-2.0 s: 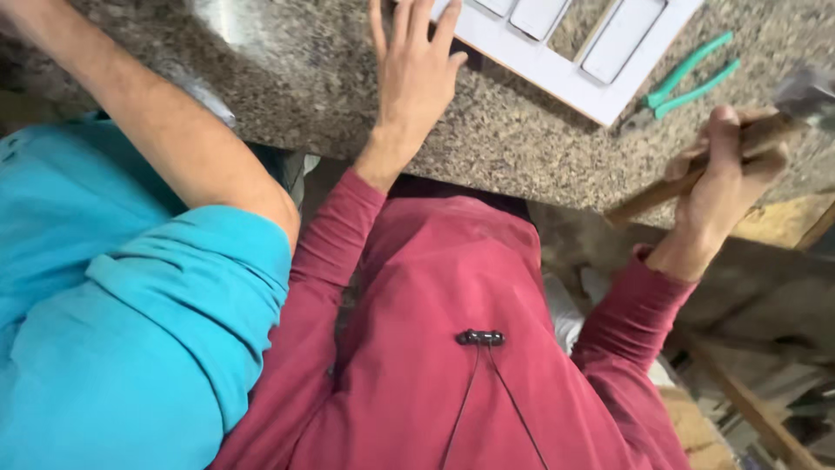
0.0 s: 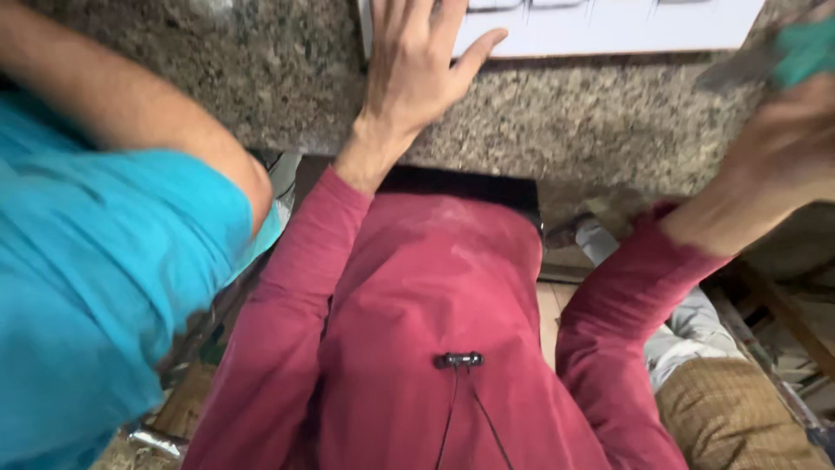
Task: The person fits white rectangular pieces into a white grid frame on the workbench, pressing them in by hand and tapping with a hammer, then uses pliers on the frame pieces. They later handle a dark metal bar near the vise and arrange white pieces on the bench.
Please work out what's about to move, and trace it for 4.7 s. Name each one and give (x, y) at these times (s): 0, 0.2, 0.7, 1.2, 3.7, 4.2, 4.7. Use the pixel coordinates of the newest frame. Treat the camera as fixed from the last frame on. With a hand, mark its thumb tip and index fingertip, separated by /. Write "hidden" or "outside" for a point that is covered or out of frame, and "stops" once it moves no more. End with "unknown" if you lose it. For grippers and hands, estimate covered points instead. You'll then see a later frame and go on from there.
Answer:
green-handled cutting pliers: (787, 59) (745, 76) (693, 15) outside hidden (687, 97) (739, 68)
white grid frame: (561, 13) outside stops
left hand: (495, 35)/outside (500, 0)/outside outside outside unknown
right hand: outside outside/(806, 44) (810, 37)/outside (729, 21)/outside unknown

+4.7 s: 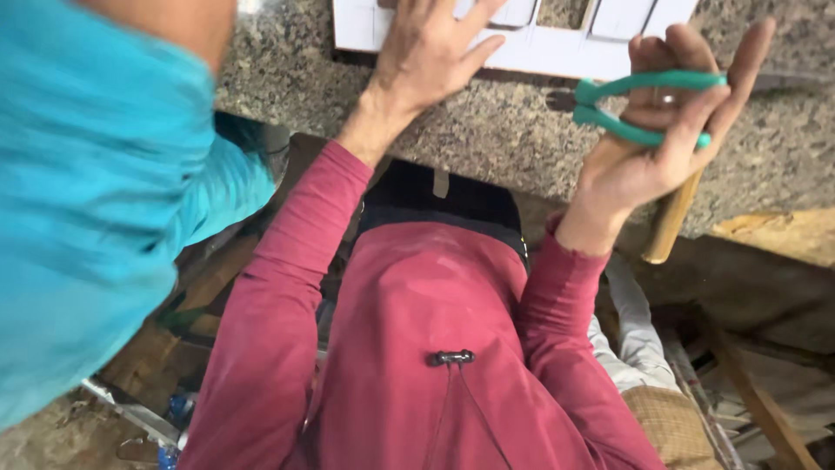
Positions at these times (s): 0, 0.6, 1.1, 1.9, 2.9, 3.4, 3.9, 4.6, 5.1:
green-handled cutting pliers: (633, 104) (617, 113) (586, 117) (584, 89) (630, 79) (587, 210) (640, 226) (808, 41) (808, 41)
right hand: (718, 102)/(758, 49) (718, 119)/(757, 72) (649, 168)/(715, 101) (671, 121)/(684, 53) (736, 104)/(748, 41) (679, 251)/(697, 189) (756, 235)/(745, 178) outside outside

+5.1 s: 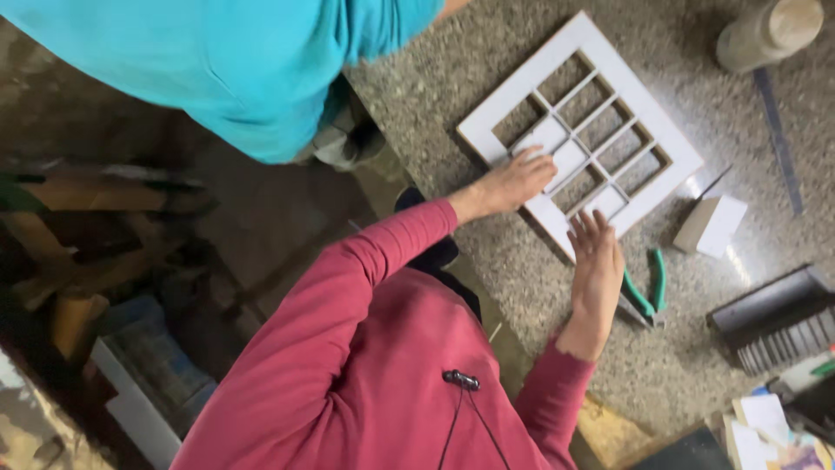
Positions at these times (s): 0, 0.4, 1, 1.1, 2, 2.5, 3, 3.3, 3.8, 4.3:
green-handled cutting pliers: (645, 294) (645, 294) (637, 289) (641, 291) (665, 297) (624, 250) (615, 230) (613, 227) (605, 208) (604, 205)
left hand: (532, 186)/(551, 175) (530, 187)/(542, 184) (528, 194)/(541, 190) (534, 195)/(543, 190) (537, 196)/(545, 190) (533, 164)/(540, 151) (531, 148)/(540, 120) (530, 136)/(538, 115) (531, 137)/(539, 127) (534, 138)/(539, 132)
right hand: (615, 232)/(597, 212) (613, 229)/(601, 212) (623, 305)/(663, 283) (621, 305)/(663, 282) (710, 311)/(702, 289) (672, 270)/(652, 241) (654, 257)/(677, 250) (649, 253)/(668, 249) (601, 223)/(648, 222) (637, 238)/(665, 240)

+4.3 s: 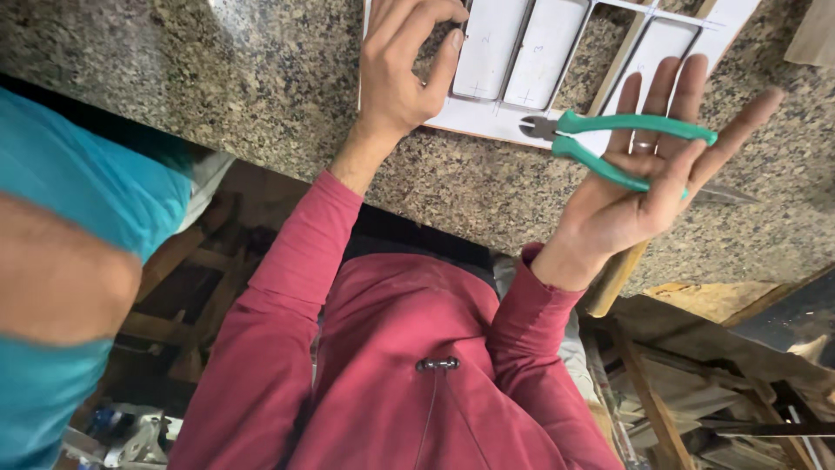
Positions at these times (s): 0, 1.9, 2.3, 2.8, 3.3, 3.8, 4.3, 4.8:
hammer with wooden handle: (624, 261) (624, 261) (624, 261) (624, 261) (624, 261) (624, 261) (642, 230) (678, 238)
green-handled cutting pliers: (616, 144) (761, 183) (722, 169) stops
left hand: (455, 31)/(455, 19) (482, 60)/(472, 37) (505, 116)/(514, 87) (484, 120)/(490, 88) (471, 101)/(484, 49) (482, 96)/(499, 49) (499, 94)/(514, 45) (557, 359)/(578, 246)
right hand: (700, 156)/(764, 113) outside (750, 203)/(780, 197) (725, 342)/(690, 291) (658, 445)/(610, 379) (530, 288)/(557, 276) (590, 254)/(647, 244) (664, 267)/(711, 246)

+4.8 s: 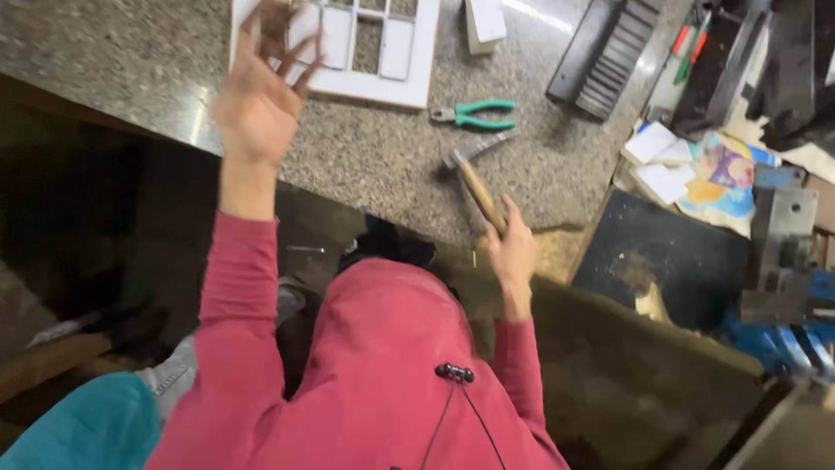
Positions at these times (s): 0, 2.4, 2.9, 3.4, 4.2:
hammer with wooden handle: (478, 189) (672, 280) (671, 280) (667, 279) (669, 288)
right hand: (485, 224)/(508, 199) (656, 275)/(679, 262) (655, 274)/(676, 262) (653, 282)/(674, 268) (663, 267)/(683, 261)

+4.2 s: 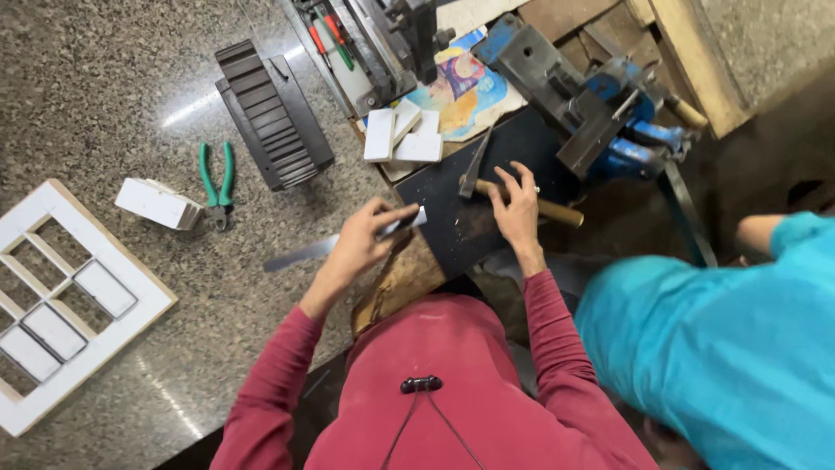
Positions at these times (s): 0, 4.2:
short dark metal strip: (342, 240) (388, 219)

